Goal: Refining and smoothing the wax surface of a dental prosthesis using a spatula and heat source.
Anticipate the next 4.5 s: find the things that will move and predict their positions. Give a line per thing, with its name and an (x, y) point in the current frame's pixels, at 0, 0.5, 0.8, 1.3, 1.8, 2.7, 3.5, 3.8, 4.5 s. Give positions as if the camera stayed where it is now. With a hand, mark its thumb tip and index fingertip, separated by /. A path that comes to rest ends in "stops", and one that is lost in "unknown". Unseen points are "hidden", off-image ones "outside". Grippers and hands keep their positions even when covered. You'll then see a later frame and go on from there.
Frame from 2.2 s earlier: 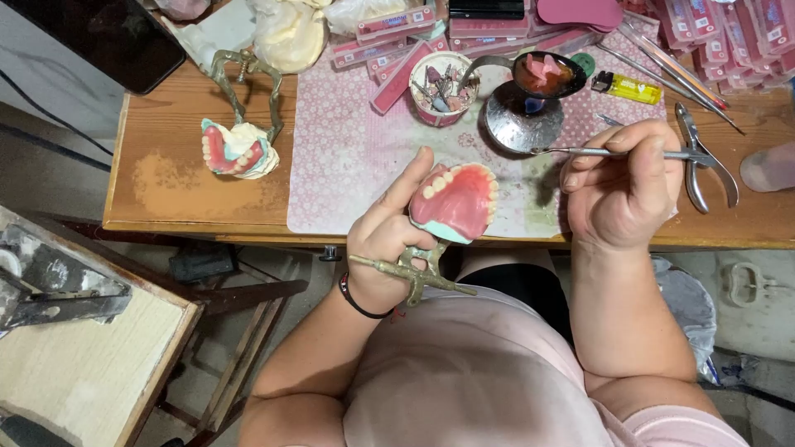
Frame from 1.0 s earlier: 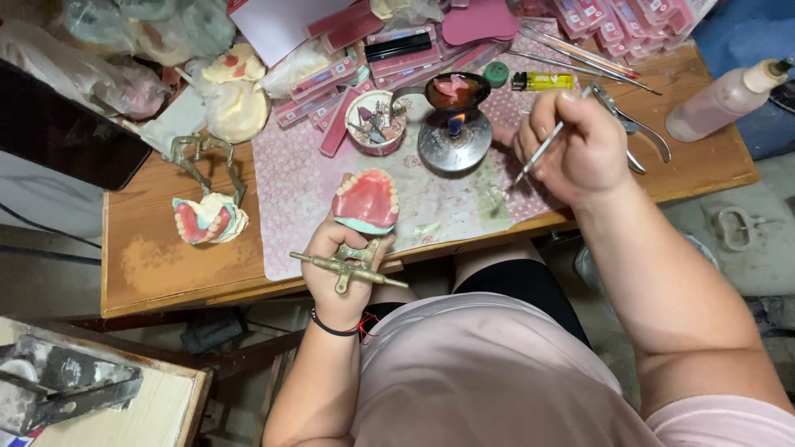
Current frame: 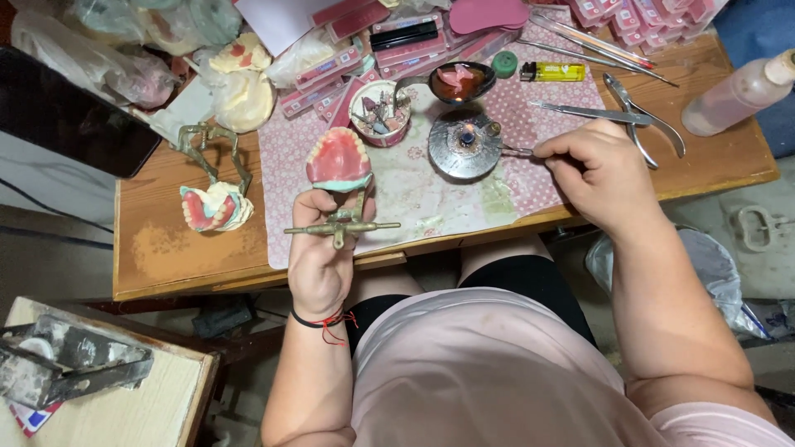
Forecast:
upper wax denture on cast with brass articulator arm: (339, 165) (371, 183) (381, 192) (392, 258) (367, 235) (380, 215) (384, 204) (386, 196) (405, 192)
metal wax spatula: (527, 153) (547, 154) (547, 154) (547, 154) (547, 154) (547, 154) (549, 177) (551, 187) (539, 137)
left hand: (342, 241)/(331, 208) (391, 257)/(372, 246) (389, 326)/(345, 265) (394, 267)/(393, 214) (328, 216)/(346, 196) (337, 211)/(370, 183) (333, 222)/(374, 161) (341, 211)/(375, 162) (362, 211)/(376, 179)
right hand: (554, 159)/(539, 153) (437, 253)/(420, 219) (439, 225)/(441, 212) (425, 221)/(421, 201) (417, 216)/(420, 195) (734, 146)/(745, 124) (572, 145)/(557, 154) (527, 167)/(540, 157) (547, 124)/(529, 131)

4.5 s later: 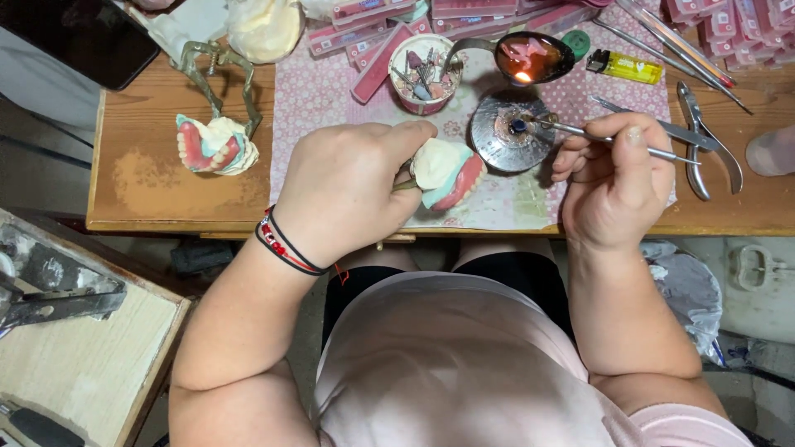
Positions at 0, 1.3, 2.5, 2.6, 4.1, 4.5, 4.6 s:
metal wax spatula: (611, 140) (604, 139) (618, 133) (617, 133) (576, 181) stops
left hand: (393, 186)/(416, 152) (420, 179)/(457, 126) (418, 181)/(459, 133) stops
right hand: (629, 128)/(600, 131) (622, 122)/(586, 132) (628, 118)/(596, 125) (628, 118)/(596, 125) (588, 183)/(561, 178) (586, 179)/(560, 178) (592, 177)/(564, 177)

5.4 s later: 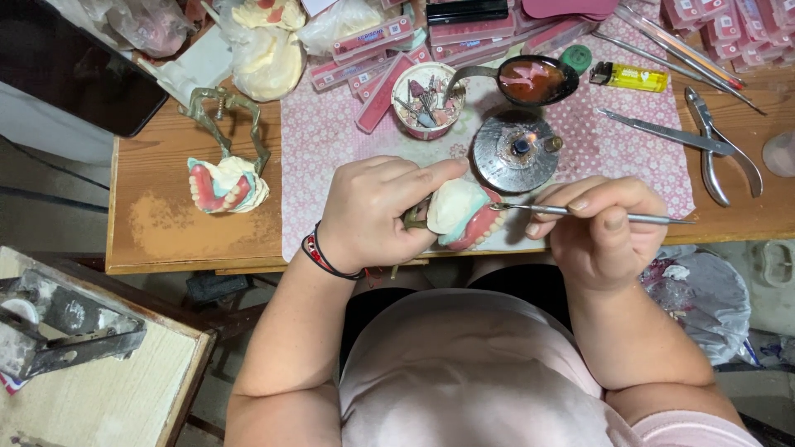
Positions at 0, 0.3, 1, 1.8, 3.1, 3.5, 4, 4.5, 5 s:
upper wax denture on cast with brass articulator arm: (465, 211) (461, 210) (454, 201) stops
metal wax spatula: (593, 214) (577, 226) (608, 153) (604, 164) (542, 226) (543, 224) (551, 221) (548, 222) (540, 220)
right hand: (605, 215)/(579, 212) (587, 231)/(561, 225) (625, 140)/(598, 143) (632, 148)/(603, 152) (573, 225)/(548, 214) (568, 224)/(543, 211) (576, 211)/(547, 201) stops

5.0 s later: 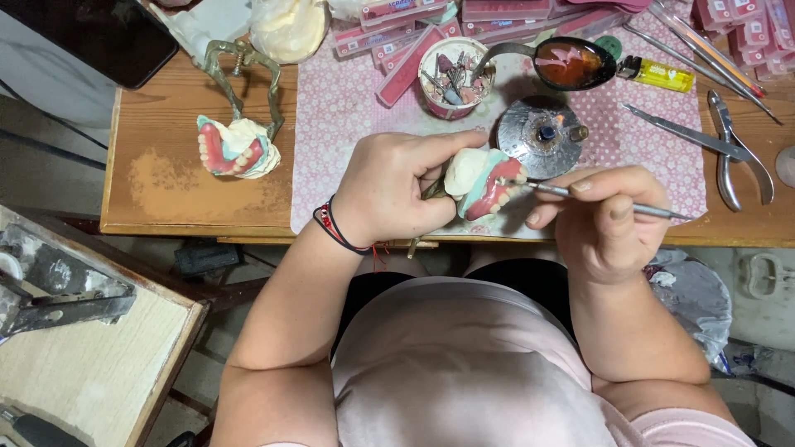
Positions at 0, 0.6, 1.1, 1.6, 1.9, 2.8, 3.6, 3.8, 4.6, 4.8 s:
upper wax denture on cast with brass articulator arm: (481, 181) (481, 180) (480, 180) (480, 181) (476, 176) (440, 134) (454, 149) (460, 164) (464, 193) (461, 195)
metal wax spatula: (596, 199) (572, 230) (583, 232) (600, 206) (729, 138) (656, 162) (658, 186) stops
translucent plastic alcohol torch bottle: (786, 165) (786, 165) (786, 165) (786, 165) (786, 165) (786, 165) outside (668, 177) (516, 210) (529, 203)
left hand: (435, 196)/(483, 143) (436, 196)/(482, 142) (435, 195)/(482, 142) (434, 196)/(484, 143) (442, 194)/(483, 140) (454, 164)/(442, 91) (472, 196)/(459, 113) (459, 212)/(468, 145) (442, 234)/(467, 162) (445, 236)/(466, 165)
right hand: (610, 204)/(581, 193) (591, 243)/(556, 228) (598, 243)/(565, 226) (609, 215)/(582, 199) (704, 129)/(675, 116) (644, 168)/(635, 162) outside (640, 215)/(739, 179) (507, 258)/(554, 194) (515, 251)/(564, 193)

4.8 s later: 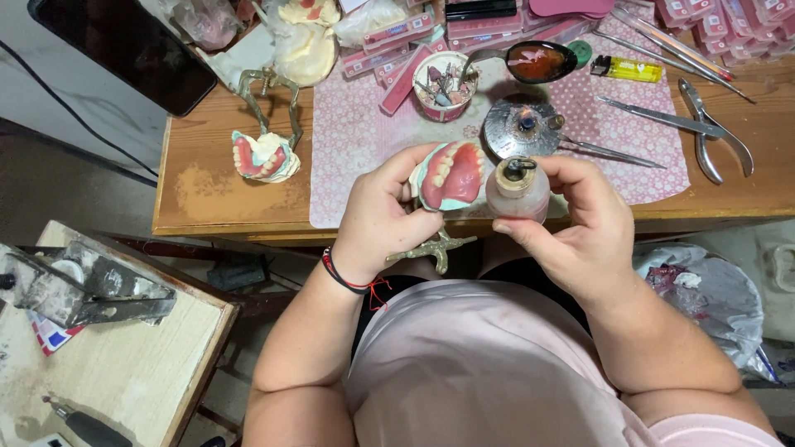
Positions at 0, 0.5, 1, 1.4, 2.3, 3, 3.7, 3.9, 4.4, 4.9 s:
upper wax denture on cast with brass articulator arm: (448, 178) (443, 175) (436, 168) (435, 162) (425, 164) (414, 193) (407, 197) (408, 198) (410, 156) (404, 161)
translucent plastic alcohol torch bottle: (518, 191) (513, 203) (508, 204) (502, 206) (499, 209) (491, 208) (485, 199) (483, 205) (505, 195) (514, 183)
left hand: (437, 214)/(450, 152) (435, 210)/(445, 143) (432, 206)/(437, 136) (427, 202)/(437, 133) (431, 203)/(435, 159) (428, 231)/(445, 170) (404, 242)/(455, 170) (403, 241)/(454, 169) (426, 196)/(421, 169) (424, 198)/(419, 154)
right hand: (498, 222)/(535, 167) (496, 228)/(530, 180) (493, 230)/(526, 182) (485, 232)/(515, 185) (488, 229)/(516, 186) (483, 243)/(511, 179) (477, 231)/(502, 176) (475, 242)/(505, 180) (488, 229)/(529, 169) (496, 215)/(535, 154)

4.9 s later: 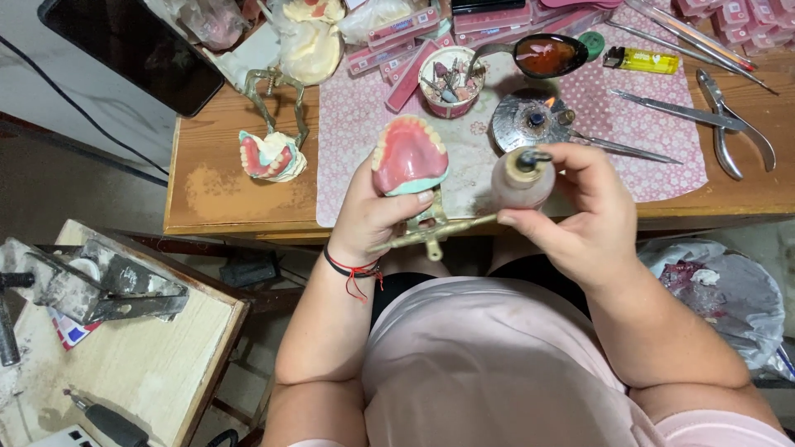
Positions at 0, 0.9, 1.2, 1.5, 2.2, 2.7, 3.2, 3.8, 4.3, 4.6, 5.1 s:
upper wax denture on cast with brass articulator arm: (410, 159) (415, 156) (391, 163) (396, 179) (388, 184) (385, 184) (383, 179) (378, 171) (379, 166) (374, 166) (378, 171)
translucent plastic alcohol torch bottle: (523, 180) (543, 181) (542, 186) (471, 215) (461, 213) (463, 217) (450, 228) (433, 232) (424, 232) (433, 232) (412, 238)
left hand: (430, 197)/(426, 152) (433, 198)/(431, 147) (434, 198)/(398, 131) (429, 195)/(389, 147) (424, 177)/(377, 147) (426, 180)/(371, 144) (431, 182)/(370, 142) (429, 180)/(362, 134) (428, 168)/(361, 132) (422, 165)/(356, 135) (405, 160)/(355, 135)
right hand: (504, 214)/(544, 151) (524, 220)/(568, 152) (523, 226)/(565, 159) (462, 258)/(487, 182) (453, 251)/(470, 181) (456, 256)/(472, 184) (444, 271)/(460, 194) (425, 276)/(438, 198) (417, 281)/(437, 197) (428, 274)/(441, 199) (405, 283)/(414, 206)

